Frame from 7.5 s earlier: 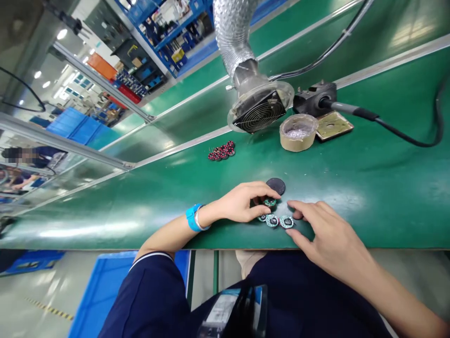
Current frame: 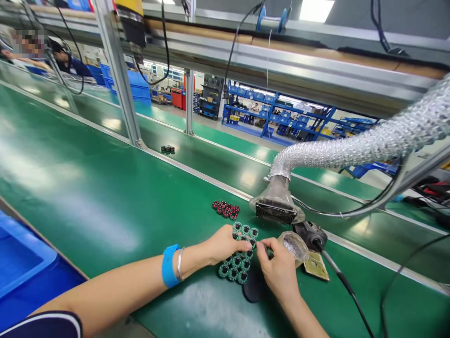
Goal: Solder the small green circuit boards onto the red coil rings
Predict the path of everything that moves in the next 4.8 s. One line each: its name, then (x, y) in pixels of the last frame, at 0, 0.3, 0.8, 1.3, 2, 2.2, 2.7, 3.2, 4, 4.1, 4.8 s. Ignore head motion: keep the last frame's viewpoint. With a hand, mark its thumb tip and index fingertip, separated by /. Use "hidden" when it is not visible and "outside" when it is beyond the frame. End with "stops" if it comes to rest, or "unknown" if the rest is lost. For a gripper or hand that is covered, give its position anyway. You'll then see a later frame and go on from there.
panel of green circuit boards: (238, 253) (239, 248) (245, 246) (245, 250) (225, 243) (225, 244) (227, 248) (228, 251) (242, 253) (242, 255) (257, 258)
short strip of green circuit boards: hidden hidden hidden (259, 262) (250, 240) (251, 241) (254, 243) (258, 246) (261, 245) stops
left hand: (255, 251)/(248, 248) (257, 243)/(251, 239) (261, 237)/(256, 238) (256, 246)/(253, 257) (249, 238)/(242, 233) (250, 240)/(242, 235) (252, 242)/(244, 240) (251, 246)/(243, 241) (249, 230)/(244, 235) (241, 232)/(234, 233) (248, 223)/(241, 245)
right hand: (255, 243)/(258, 249) (252, 235)/(255, 235) (262, 236)/(255, 236) (267, 240)/(250, 258) (265, 232)/(257, 231) (265, 232)/(253, 233) (250, 236)/(245, 245) (246, 236)/(245, 246) (252, 235)/(250, 243) (251, 240)/(245, 252) (267, 234)/(256, 247)

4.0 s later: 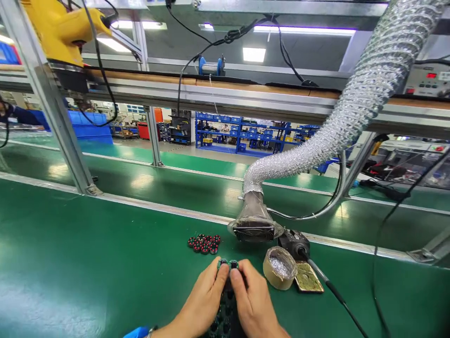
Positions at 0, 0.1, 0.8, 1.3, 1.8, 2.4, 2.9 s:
panel of green circuit boards: (226, 299) (226, 303) (241, 303) (236, 275) (233, 283) (233, 280) (233, 268)
left hand: (230, 266)/(228, 272) (220, 272)/(217, 272) (224, 259)/(224, 288) (236, 276)/(221, 290) (240, 281)/(223, 294) (237, 280)/(229, 287) (236, 271)/(234, 275)
right hand: (234, 271)/(234, 282) (231, 280)/(229, 298) (246, 267)/(239, 286) (244, 260)/(238, 259) (236, 268)/(235, 281) (235, 265)/(232, 280) (235, 271)/(239, 274)

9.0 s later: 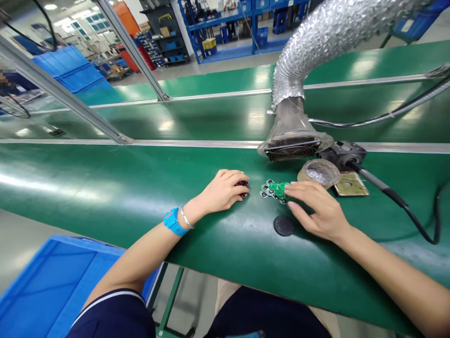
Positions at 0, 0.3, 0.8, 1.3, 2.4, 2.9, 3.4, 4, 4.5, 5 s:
red coil ring: (243, 188) (254, 210) (290, 224) (288, 225) stops
small round green circuit board: (291, 205) (291, 205) (291, 205) (291, 205) (290, 204) (291, 214) (298, 215) (286, 223) stops
left hand: (243, 197)/(248, 193) (257, 223)/(258, 204) (293, 230)/(294, 221) (288, 230)/(295, 222) (272, 204)/(275, 208) (287, 213)/(285, 215) (283, 215)/(281, 216) (278, 219)/(280, 221) (281, 224)/(280, 223) (278, 221)/(279, 224)
right hand: (290, 204)/(283, 194) (294, 231)/(290, 217) (290, 233)/(290, 221) (290, 232)/(290, 221) (296, 210)/(295, 204) (296, 209)/(295, 222) (298, 223)/(294, 211) (291, 230)/(285, 215) (293, 228)/(282, 219) (298, 224)/(289, 216)

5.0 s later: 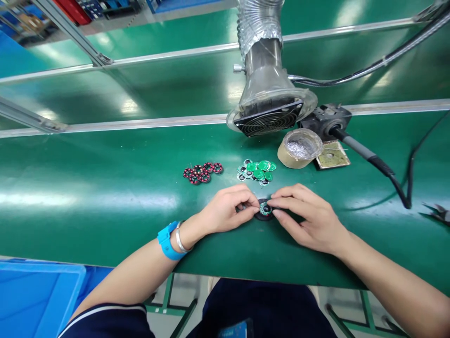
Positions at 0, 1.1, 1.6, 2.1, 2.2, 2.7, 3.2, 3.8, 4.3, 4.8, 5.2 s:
green-handled cutting pliers: (442, 215) (442, 215) (390, 229) (347, 240) (297, 225) (284, 216) (310, 211) (356, 192) stops
soldering iron: (361, 148) (361, 148) (361, 148) (361, 148) (361, 148) (361, 148) (361, 148) (368, 142) (358, 171) (343, 211) (327, 256)

